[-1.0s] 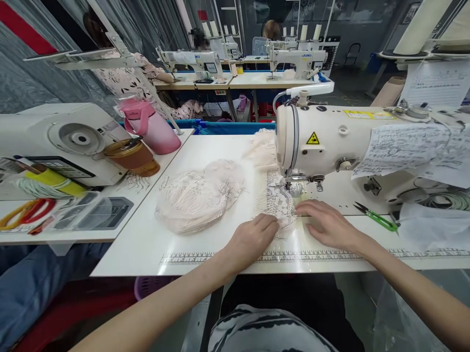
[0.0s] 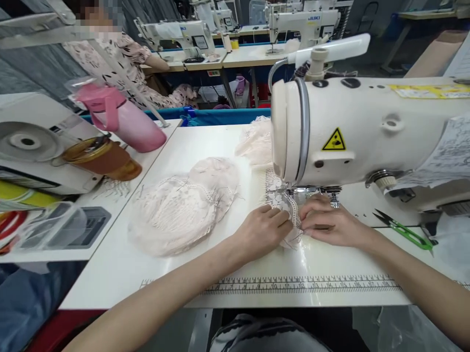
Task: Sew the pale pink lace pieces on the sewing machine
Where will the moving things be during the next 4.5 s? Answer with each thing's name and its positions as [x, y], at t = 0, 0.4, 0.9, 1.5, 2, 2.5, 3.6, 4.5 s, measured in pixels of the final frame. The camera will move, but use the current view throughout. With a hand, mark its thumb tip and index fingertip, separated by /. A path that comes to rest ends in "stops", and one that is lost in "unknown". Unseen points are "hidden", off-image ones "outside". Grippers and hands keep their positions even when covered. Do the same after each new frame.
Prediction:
pale pink lace piece: [285, 213] [282, 210] [283, 207] [283, 206] [279, 201] [278, 197] [278, 196] [275, 191]
left hand: [284, 222]/[286, 230] [282, 220]/[285, 226] [284, 227]/[294, 219] [284, 221]/[298, 214] [275, 228]/[283, 218] [270, 222]/[283, 209] [280, 221]/[290, 201] [281, 216]/[291, 208]
right hand: [307, 231]/[301, 231] [302, 223]/[297, 226] [302, 222]/[294, 218] [307, 212]/[298, 212] [294, 220]/[286, 222] [294, 217]/[286, 220] [302, 209]/[291, 207] [305, 206]/[293, 204]

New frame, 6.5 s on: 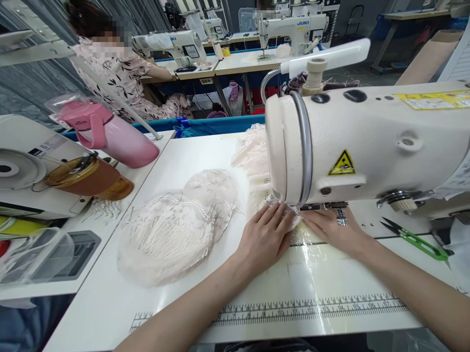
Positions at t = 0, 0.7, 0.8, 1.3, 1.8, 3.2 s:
pale pink lace piece: [273, 201] [269, 198] [269, 198] [267, 196] [265, 196] [263, 196]
left hand: [292, 230]/[294, 213] [282, 228]/[289, 223] [281, 227]/[287, 222] [282, 231]/[291, 217] [285, 229]/[291, 215] [288, 228]/[290, 212]
right hand: [315, 216]/[297, 217] [300, 225]/[291, 225] [296, 226]/[290, 228] [302, 225]/[291, 228] [304, 221]/[291, 222] [296, 229]/[291, 216]

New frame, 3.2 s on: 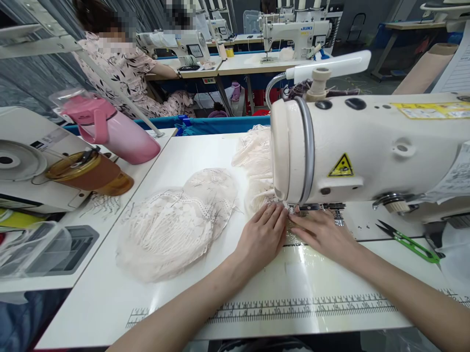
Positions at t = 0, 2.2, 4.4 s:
pale pink lace piece: [166, 233] [155, 240] [283, 222]
left hand: [286, 228]/[288, 212] [163, 234]/[182, 235] [286, 230]/[295, 213]
right hand: [294, 229]/[290, 216] [304, 222]/[299, 215] [307, 220]/[295, 218]

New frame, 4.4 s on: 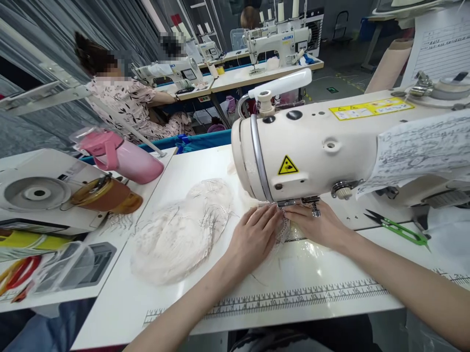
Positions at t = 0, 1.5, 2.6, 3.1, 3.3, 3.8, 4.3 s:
pale pink lace piece: [273, 221] [271, 223] [271, 218] [271, 215] [265, 209] [260, 203] [259, 200]
right hand: [296, 217]/[285, 216] [291, 223]/[283, 227] [297, 218]/[289, 224] unknown

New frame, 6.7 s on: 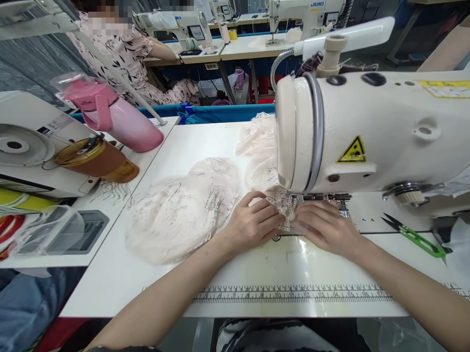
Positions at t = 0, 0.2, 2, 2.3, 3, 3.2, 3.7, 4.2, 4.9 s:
pale pink lace piece: [273, 196] [273, 196] [275, 206] [275, 205] [278, 202] [272, 192] [270, 190] [267, 184] [265, 182]
left hand: [282, 220]/[285, 220] [286, 222]/[278, 228] [279, 227]/[292, 206] [287, 228]/[293, 205] [289, 229]/[296, 204] [290, 226]/[299, 215] [284, 217]/[288, 214] [282, 214]/[288, 207] [287, 217]/[293, 205]

